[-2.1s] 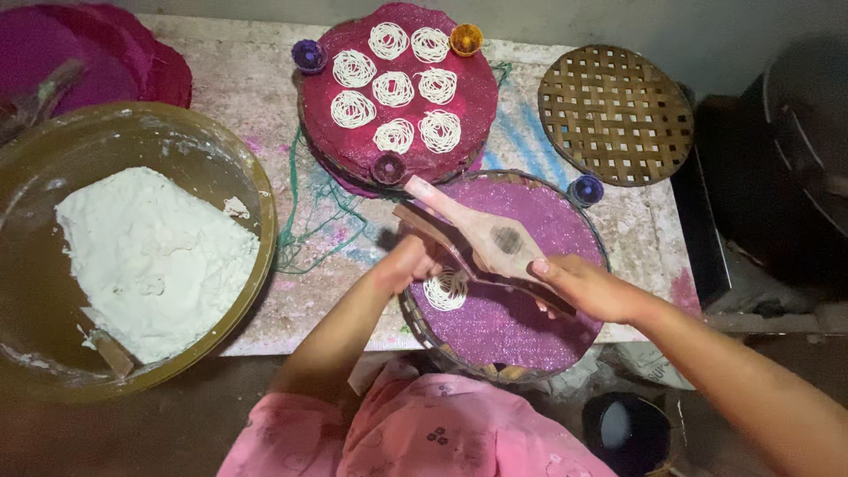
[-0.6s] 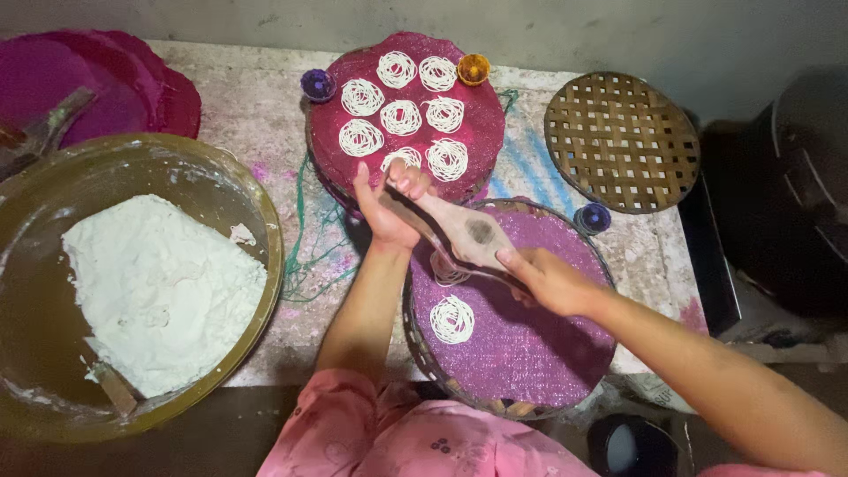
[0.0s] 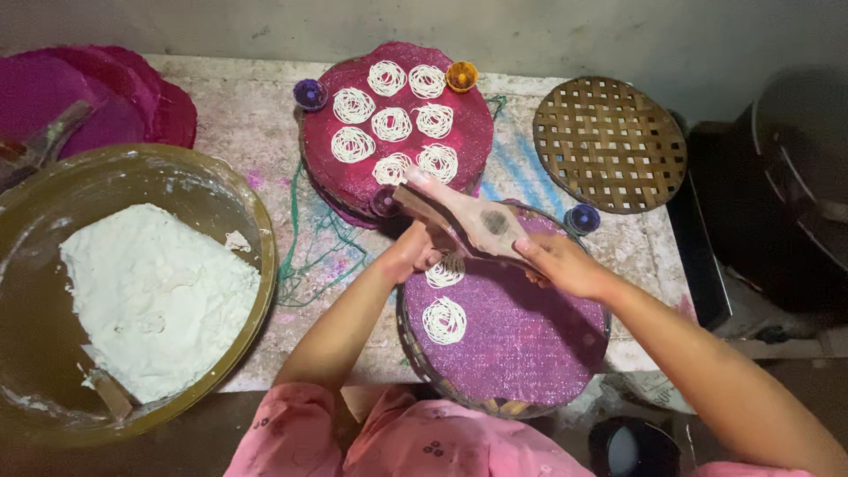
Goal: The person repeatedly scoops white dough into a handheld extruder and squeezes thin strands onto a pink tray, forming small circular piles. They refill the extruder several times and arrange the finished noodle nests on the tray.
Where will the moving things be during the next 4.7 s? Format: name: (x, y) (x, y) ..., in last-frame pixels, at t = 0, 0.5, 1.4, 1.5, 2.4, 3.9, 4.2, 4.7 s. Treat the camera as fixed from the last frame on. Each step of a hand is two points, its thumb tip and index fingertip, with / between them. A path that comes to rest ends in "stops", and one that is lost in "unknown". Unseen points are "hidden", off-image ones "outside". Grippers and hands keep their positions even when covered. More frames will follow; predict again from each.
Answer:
wooden hand-press dough extruder: (484, 228) (509, 250) (510, 319) (511, 326) (545, 291) (586, 310) (469, 425) (362, 443)
left hand: (435, 197)/(461, 227) (403, 218)/(435, 217) (411, 246)/(437, 268) (411, 253)/(436, 274) (460, 326)/(466, 303) (442, 321)/(441, 280) (463, 408)/(465, 384) (347, 427)/(355, 417)
right hand: (518, 242)/(524, 269) (546, 271)/(539, 309) (554, 337)/(558, 368) (555, 343)/(564, 380) (581, 322)/(566, 332) (616, 364)/(573, 347) (525, 406)/(514, 371) (419, 438)/(434, 403)

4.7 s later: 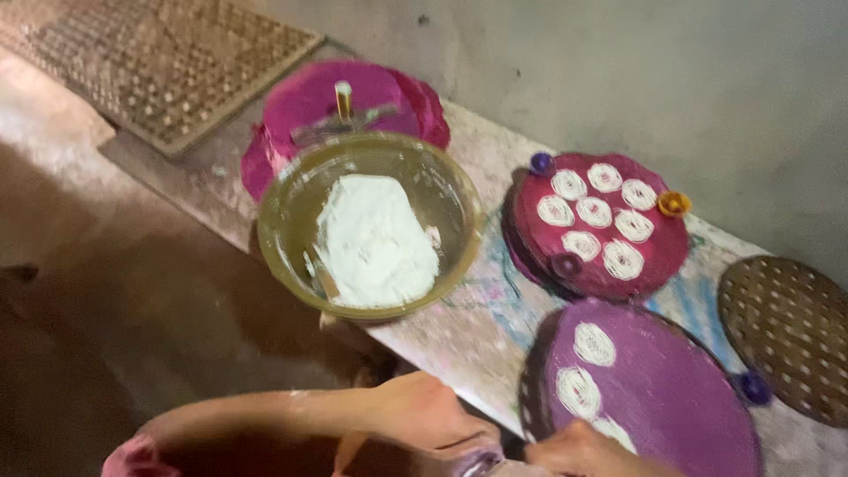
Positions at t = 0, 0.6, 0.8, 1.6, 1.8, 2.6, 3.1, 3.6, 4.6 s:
wooden hand-press dough extruder: (484, 464) (371, 238) (359, 209) (325, 190) (326, 190) (325, 188) (340, 220) (335, 204) (352, 183)
flat wooden dough spatula: (326, 281) (326, 281) (326, 281) (334, 285) (350, 282) (367, 264) (332, 228) (331, 209) (351, 157)
left hand: (479, 441)/(483, 438) (354, 257)/(371, 263) (359, 237)/(362, 233) (334, 203)/(329, 186) (333, 203)/(328, 183) (340, 198)/(331, 167) (356, 245)/(362, 200) (349, 221)/(357, 181) (356, 190)/(347, 156)
right hand: outside/(565, 475) (435, 206)/(416, 175) (381, 209)/(387, 173) (357, 305)/(359, 294) (367, 299)/(371, 293) (388, 269)/(389, 269) (365, 233)/(359, 223) (373, 228)/(361, 207) (384, 212)/(376, 170)

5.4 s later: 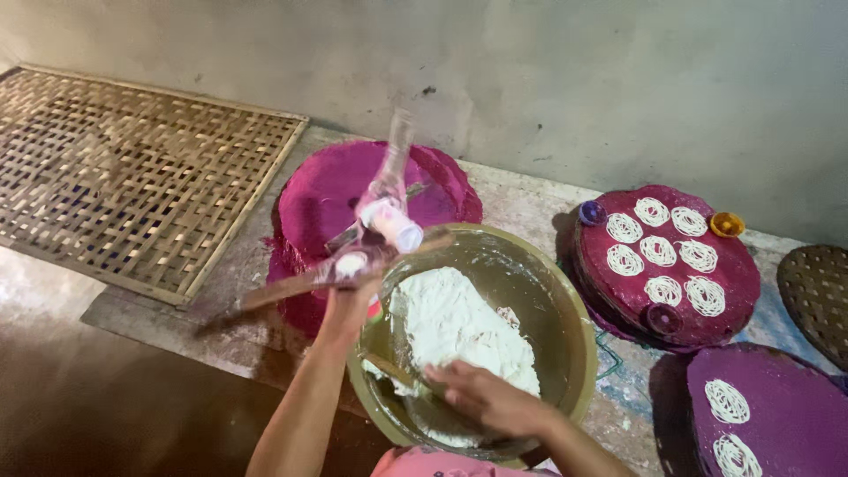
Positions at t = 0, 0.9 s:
wooden hand-press dough extruder: (363, 254) outside
flat wooden dough spatula: (395, 372) (545, 470)
left hand: (386, 286)/(384, 266) outside
right hand: (460, 388)/(435, 341) outside/(764, 474)

